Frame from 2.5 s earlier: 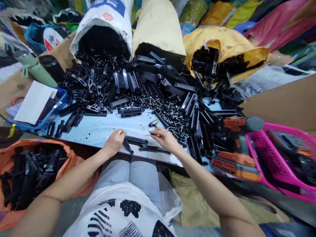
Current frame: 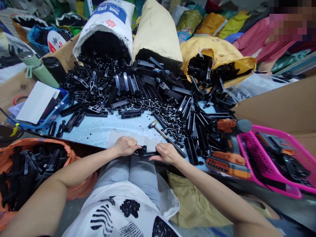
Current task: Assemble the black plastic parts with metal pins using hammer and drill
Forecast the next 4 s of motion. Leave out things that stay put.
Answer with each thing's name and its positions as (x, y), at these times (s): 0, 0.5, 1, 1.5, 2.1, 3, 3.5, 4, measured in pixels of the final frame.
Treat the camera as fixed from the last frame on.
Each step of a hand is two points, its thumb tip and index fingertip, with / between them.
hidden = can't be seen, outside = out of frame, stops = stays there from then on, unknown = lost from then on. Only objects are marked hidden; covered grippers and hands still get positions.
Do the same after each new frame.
black plastic hinged channel piece: (141, 149) (140, 190) (134, 155) (157, 199) (131, 117) (126, 117) stops
flat black plastic strip: (150, 154) (158, 192) (150, 160) (192, 212) hidden hidden hidden hidden
black plastic channel piece: hidden hidden hidden hidden (170, 91) (136, 144) (143, 139) (144, 134)
narrow black plastic link: hidden hidden hidden hidden hidden (126, 134) (135, 134) (136, 134)
left hand: (140, 147)/(133, 146) (131, 177)/(134, 183) (134, 148)/(125, 149) unknown
right hand: (150, 160)/(159, 153) (164, 196)/(156, 183) (147, 160)/(153, 158) (168, 178)/(156, 163) (167, 90)/(170, 90) (136, 148)/(135, 137) (144, 133)/(141, 128) (140, 138)/(139, 126)

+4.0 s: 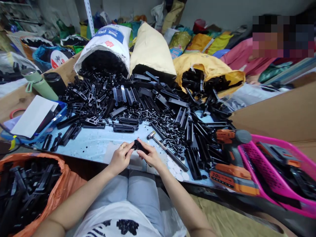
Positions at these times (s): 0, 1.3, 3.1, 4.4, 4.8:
small metal hammer: (167, 151) (167, 151) (167, 151) (167, 151) (162, 146)
black plastic channel piece: (141, 147) (149, 150) (138, 147) (140, 159) (138, 156)
narrow black plastic link: (133, 147) (136, 147) (124, 162) hidden hidden
flat black plastic strip: hidden hidden hidden (151, 167) (158, 169)
left hand: (132, 149)/(136, 141) (140, 150)/(140, 140) (128, 151)/(133, 147) (143, 163)/(141, 152) (151, 125)/(153, 125)
right hand: (138, 151)/(136, 139) (143, 157)/(142, 141) unknown

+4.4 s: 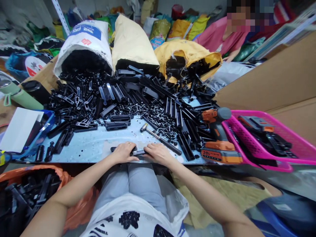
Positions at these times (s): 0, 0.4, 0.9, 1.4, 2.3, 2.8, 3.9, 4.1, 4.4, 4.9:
small metal hammer: (160, 139) (156, 136) (154, 133) (160, 139) stops
black plastic channel piece: (134, 152) (132, 149) (132, 149) (128, 150) (129, 149) (130, 149) (133, 149) (134, 150) (135, 151) (134, 153)
flat black plastic strip: (142, 157) (149, 157) (149, 157) (149, 157) (149, 157) (146, 158) (145, 153) (146, 154) (146, 155) (144, 157)
left hand: (139, 155)/(136, 145) (142, 118)/(144, 118) (131, 127)/(135, 123) (115, 145)/(116, 141) (124, 156)/(121, 159) (127, 148)/(127, 146) (142, 156)/(139, 147) (142, 156)/(140, 146) (141, 157)/(139, 147) (140, 158)/(138, 148)
right hand: (144, 155)/(146, 151) (158, 133)/(157, 131) (151, 125)/(150, 124) (142, 151)/(138, 150) (125, 152)/(117, 145) (126, 161)/(128, 156) (145, 155)/(141, 147) (146, 155)/(141, 148) (146, 155)/(140, 148) (145, 157)/(143, 147)

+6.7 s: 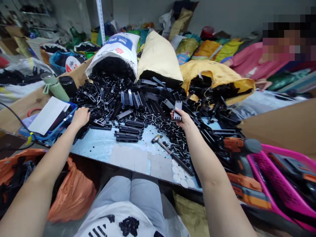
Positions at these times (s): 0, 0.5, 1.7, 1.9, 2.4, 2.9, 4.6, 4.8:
black plastic channel piece: hidden (168, 107) (143, 158) (143, 155) (146, 157) (145, 151) (142, 158) (142, 158)
narrow black plastic link: (87, 113) (130, 151) (135, 152) (135, 152) (135, 151) (138, 150) (134, 163) (134, 163)
left hand: (90, 112)/(89, 110) (131, 156)/(131, 152) (134, 155)/(136, 149) (134, 152)/(136, 144) (138, 152)/(141, 143) (138, 150)/(141, 140) (125, 157)/(129, 149) (126, 156)/(130, 149)
right hand: (176, 107)/(176, 110) (173, 109)/(175, 110) (141, 148)/(138, 141) (138, 157)/(135, 146) (146, 149)/(143, 140) (144, 152)/(144, 139) (186, 95)/(191, 94) (191, 93)/(190, 95)

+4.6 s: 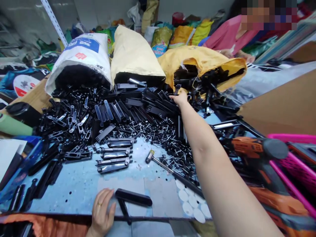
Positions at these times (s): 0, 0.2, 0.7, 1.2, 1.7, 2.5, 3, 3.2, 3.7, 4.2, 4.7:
small metal hammer: (174, 173) (174, 173) (174, 173) (174, 173) (174, 173) (165, 172) (160, 187) (167, 215) stops
black plastic channel piece: (134, 197) (134, 197) (140, 199) (129, 195) (127, 199) (134, 192) (134, 192) (133, 192) (134, 190) (141, 193) (138, 199)
flat black plastic strip: (176, 92) (180, 93) (153, 162) (146, 218) (142, 224) (159, 229) (159, 229) (159, 229) (159, 229) (150, 218) (147, 223)
left hand: (110, 202)/(112, 191) (112, 200)/(114, 190) (132, 201)/(140, 194) (139, 215)/(137, 191) (138, 218)/(132, 198) (146, 145)/(150, 143) (109, 198)/(110, 191) (114, 195)/(115, 188) (116, 196)/(121, 191) (145, 215)/(141, 195) (136, 216)/(133, 198)
right hand: (170, 93)/(175, 91) (176, 91)/(175, 93) (159, 173)/(156, 164) (149, 220)/(154, 208) (146, 221)/(151, 208) (167, 171)/(163, 166) (155, 176)/(151, 169) (151, 196)/(146, 188) (151, 200)/(149, 200) (151, 212)/(147, 195) (151, 218)/(161, 202)

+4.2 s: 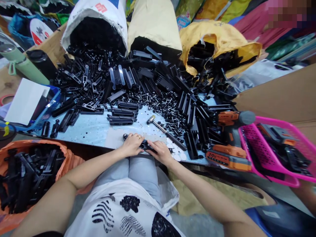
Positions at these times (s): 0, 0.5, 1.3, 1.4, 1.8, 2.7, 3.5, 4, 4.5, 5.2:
black plastic channel piece: (142, 142) (140, 144) (122, 161) (124, 185) (137, 202) (116, 127) stops
flat black plastic strip: (150, 149) (148, 149) (134, 168) (137, 190) (146, 212) hidden hidden hidden hidden hidden
black plastic channel piece: hidden hidden hidden hidden hidden hidden (127, 95) (144, 142) (143, 140) (144, 133)
narrow black plastic link: hidden hidden hidden hidden hidden hidden (71, 84) (116, 108) (132, 135) (137, 135)
left hand: (145, 150)/(144, 140) (140, 148)/(138, 140) (118, 155)/(115, 158) (117, 169)/(116, 172) unknown
right hand: (149, 150)/(148, 141) (149, 151)/(157, 146) (138, 175)/(146, 161) (144, 191)/(149, 173) (149, 192)/(131, 168) (126, 103)/(131, 95) (125, 93)/(123, 92) (146, 144)/(138, 141) (141, 134)/(138, 126) (145, 138)/(141, 126)

